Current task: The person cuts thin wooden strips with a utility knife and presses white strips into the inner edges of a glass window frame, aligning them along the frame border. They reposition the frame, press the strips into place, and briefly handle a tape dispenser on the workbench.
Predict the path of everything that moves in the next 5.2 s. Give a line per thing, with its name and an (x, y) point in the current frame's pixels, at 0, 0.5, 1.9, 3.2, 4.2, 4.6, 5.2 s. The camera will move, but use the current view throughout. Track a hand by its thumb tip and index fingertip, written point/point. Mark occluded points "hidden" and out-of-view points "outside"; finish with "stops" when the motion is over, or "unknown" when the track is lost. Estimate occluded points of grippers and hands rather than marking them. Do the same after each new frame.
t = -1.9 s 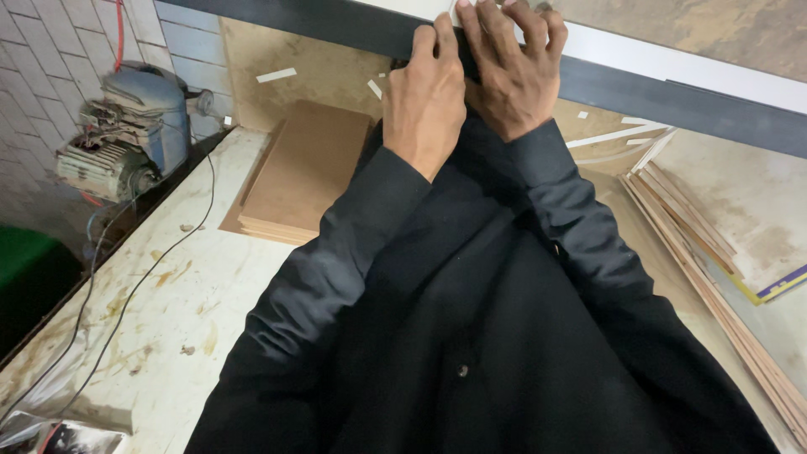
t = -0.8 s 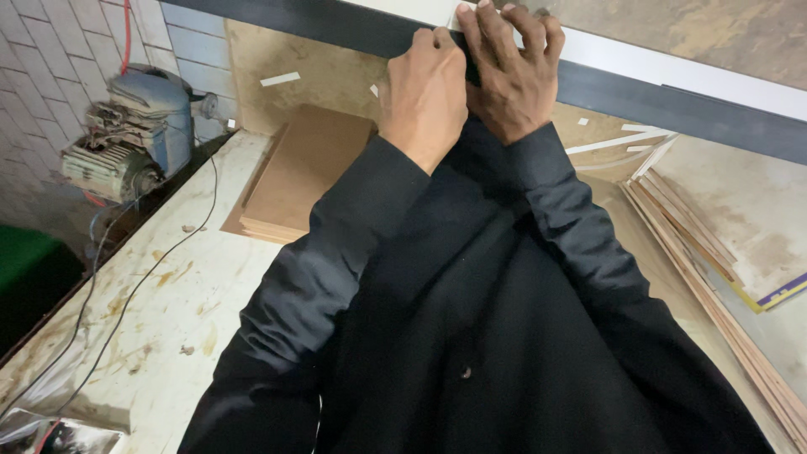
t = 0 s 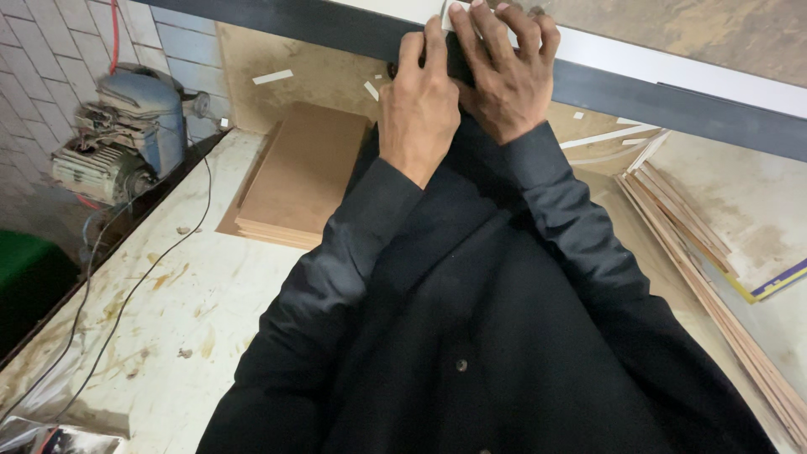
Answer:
long white strip: (385, 6) (385, 6) (385, 6) (385, 6) outside outside (440, 1)
left hand: (443, 78)/(436, 18) (445, 77)/(436, 16) (441, 76)/(436, 15) (434, 79)/(431, 21) outside outside (447, 71)/(440, 26)
right hand: (451, 72)/(462, 11) (450, 70)/(462, 11) (456, 72)/(463, 12) (449, 80)/(469, 15) (491, 24)/outside (512, 26)/outside (463, 83)/(475, 17)

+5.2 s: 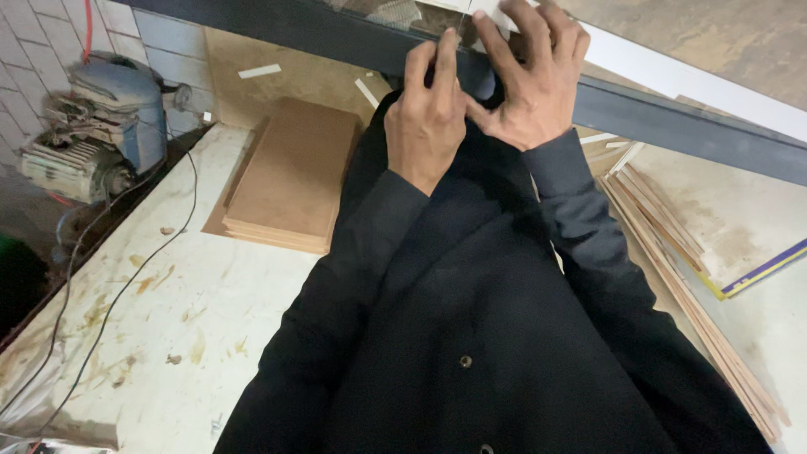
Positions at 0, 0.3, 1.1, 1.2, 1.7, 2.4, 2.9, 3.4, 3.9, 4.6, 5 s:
yellow utility knife: (459, 32) (457, 30) (455, 35) (457, 35) (456, 36) (453, 36) (454, 38) (375, 82) (368, 60) (294, 102) (46, 228)
long white strip: (668, 73) (658, 73) (651, 73) (648, 74) (651, 71) (663, 72) (667, 69) (693, 71) (713, 38) (730, 31) (732, 32)
short white strip offcut: hidden hidden hidden hidden hidden hidden hidden hidden hidden (367, 109) outside
left hand: (451, 76)/(448, 31) (454, 79)/(449, 33) (453, 88)/(446, 38) (457, 89)/(446, 38) (456, 89)/(443, 42) (453, 90)/(441, 44) (451, 96)/(439, 48) (384, 84)/(367, 41) (381, 56)/(363, 6) (306, 107)/(294, 82) (38, 212)/outside
right hand: (467, 89)/(484, 22) (474, 86)/(474, 18) (475, 94)/(471, 20) (476, 89)/(471, 19) (477, 91)/(475, 21) (470, 91)/(475, 26) (467, 85)/(471, 18) (517, 36)/outside outside (395, 113)/(394, 87) outside

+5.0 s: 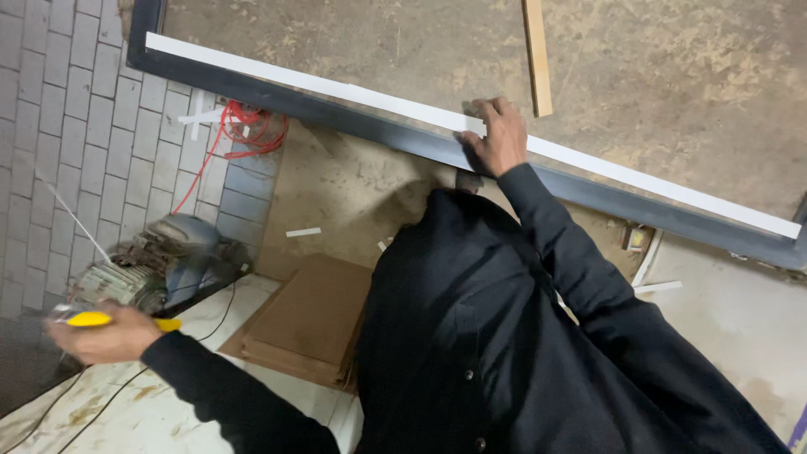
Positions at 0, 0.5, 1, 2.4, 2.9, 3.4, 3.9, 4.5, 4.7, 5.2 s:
yellow utility knife: (101, 320) (300, 242) (314, 234) (344, 214) (216, 256) (383, 210) (364, 209) (470, 192) (606, 164) outside
long white strip: (309, 83) (301, 84) (288, 86) (306, 88) (306, 88) (305, 89) (309, 98) (309, 98) (309, 98) (317, 107)
long white strip: (643, 182) (641, 185) (640, 188) (640, 188) (640, 188) (640, 188) (639, 199) (666, 210) stops
short white strip offcut: (412, 108) (412, 108) (402, 114) (331, 176) (174, 315) (314, 267) stops
left hand: (103, 306)/(52, 323) (311, 231)/(287, 220) (329, 226)/(306, 211) (364, 193)/(343, 185) (213, 232)/(184, 239) (393, 188)/(395, 179) (377, 190)/(376, 182) (481, 170)/(490, 155) (507, 171)/(501, 128) (394, 152)/(400, 124)
right hand: (464, 135)/(475, 105) (466, 143)/(478, 124) (464, 152)/(474, 143) (407, 216)/(405, 207) (429, 204)/(428, 186) (453, 178)/(460, 153) (487, 194)/(503, 164) (465, 215)/(461, 195) (596, 190)/(610, 184) outside

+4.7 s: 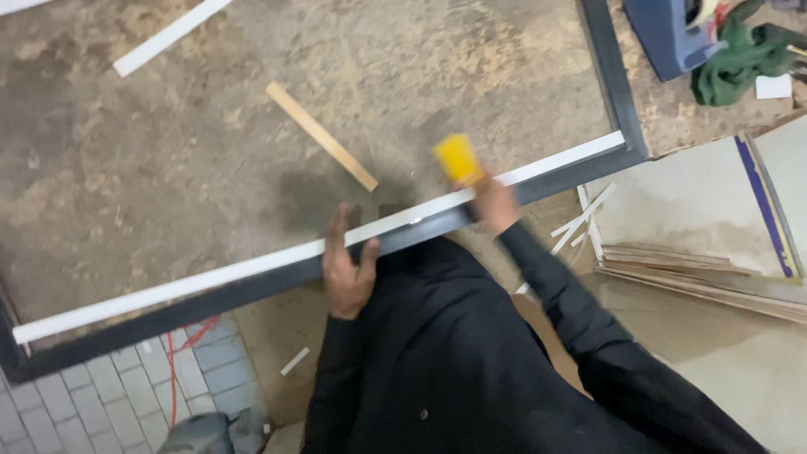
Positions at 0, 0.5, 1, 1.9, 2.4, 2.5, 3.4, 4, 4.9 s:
yellow utility knife: (459, 161) (639, 79) hidden hidden hidden hidden hidden hidden hidden
long white strip: (202, 282) (207, 283) (191, 282) (183, 283) (196, 281) (196, 280) (207, 257) (189, 275) (174, 280)
long white strip: (517, 177) (517, 177) (475, 184) (420, 183) (413, 186) (415, 186) (424, 188) (466, 181) (466, 181)
left hand: (370, 241)/(345, 212) (292, 271)/(280, 250) (293, 244)/(275, 229) (279, 256)/(275, 247) (279, 258)/(271, 247) (282, 260)/(274, 247) (395, 234)/(367, 157) (340, 273)/(312, 234) (302, 268)/(270, 238)
right hand: (466, 184)/(474, 172) (639, 81)/(654, 75) (379, 239)/(386, 229) (378, 218)/(386, 205) (397, 219)/(388, 207) (396, 220)/(389, 209) (390, 221)/(386, 212) (413, 241)/(397, 228) (374, 256)/(379, 219)

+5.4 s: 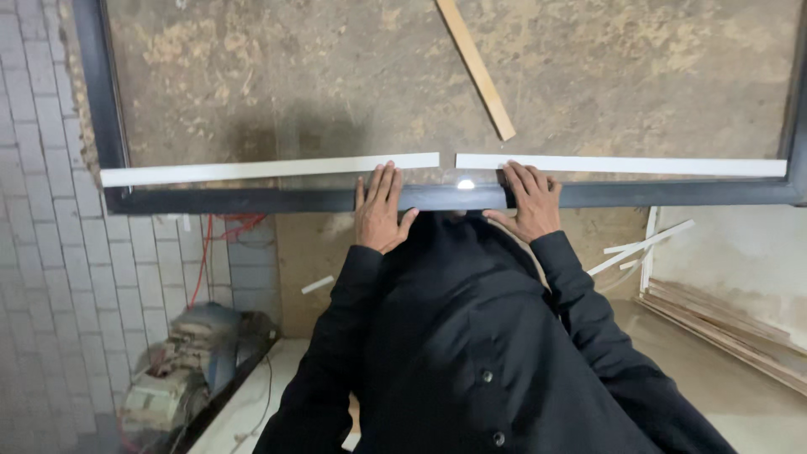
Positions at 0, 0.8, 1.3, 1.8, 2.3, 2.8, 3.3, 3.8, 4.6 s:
long white strip: (271, 169) (256, 188) (265, 188) (277, 190) (284, 189) (284, 187) (279, 186) (275, 185) (295, 179)
long white strip: (620, 165) (594, 179) (602, 185) (601, 188) (618, 185) (620, 177) (614, 180) (598, 183) (581, 183)
left hand: (414, 209)/(396, 168) (410, 224)/(408, 192) (408, 228)/(404, 193) (409, 224)/(404, 192) (416, 221)/(416, 190) (422, 223)/(420, 189) (427, 221)/(429, 189) (433, 223)/(437, 188) (201, 177)/(151, 179)
right hand: (484, 216)/(507, 168) (582, 174)/(622, 142) (708, 158)/(769, 153) (706, 175)/(774, 163) (684, 174)/(710, 152) (477, 218)/(475, 180) (476, 216)/(469, 181) (471, 211)/(455, 182) (474, 209)/(460, 181)

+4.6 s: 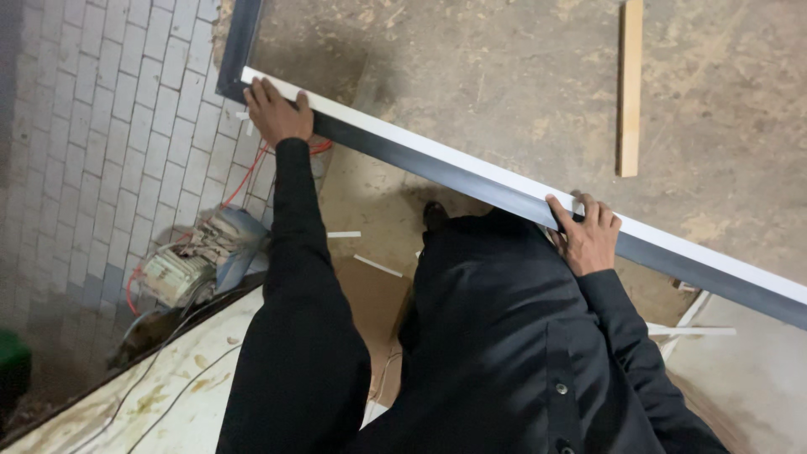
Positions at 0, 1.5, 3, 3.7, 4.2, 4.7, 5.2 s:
long white strip: (378, 127) (379, 137) (395, 132) stops
long white strip: (687, 250) (732, 267) (783, 278) stops
left hand: (304, 90)/(259, 73) (519, 231)/(529, 196) (553, 245)/(557, 205) outside outside outside outside
right hand: (550, 228)/(551, 196) (547, 241)/(562, 209) (551, 248)/(587, 222) outside outside outside outside

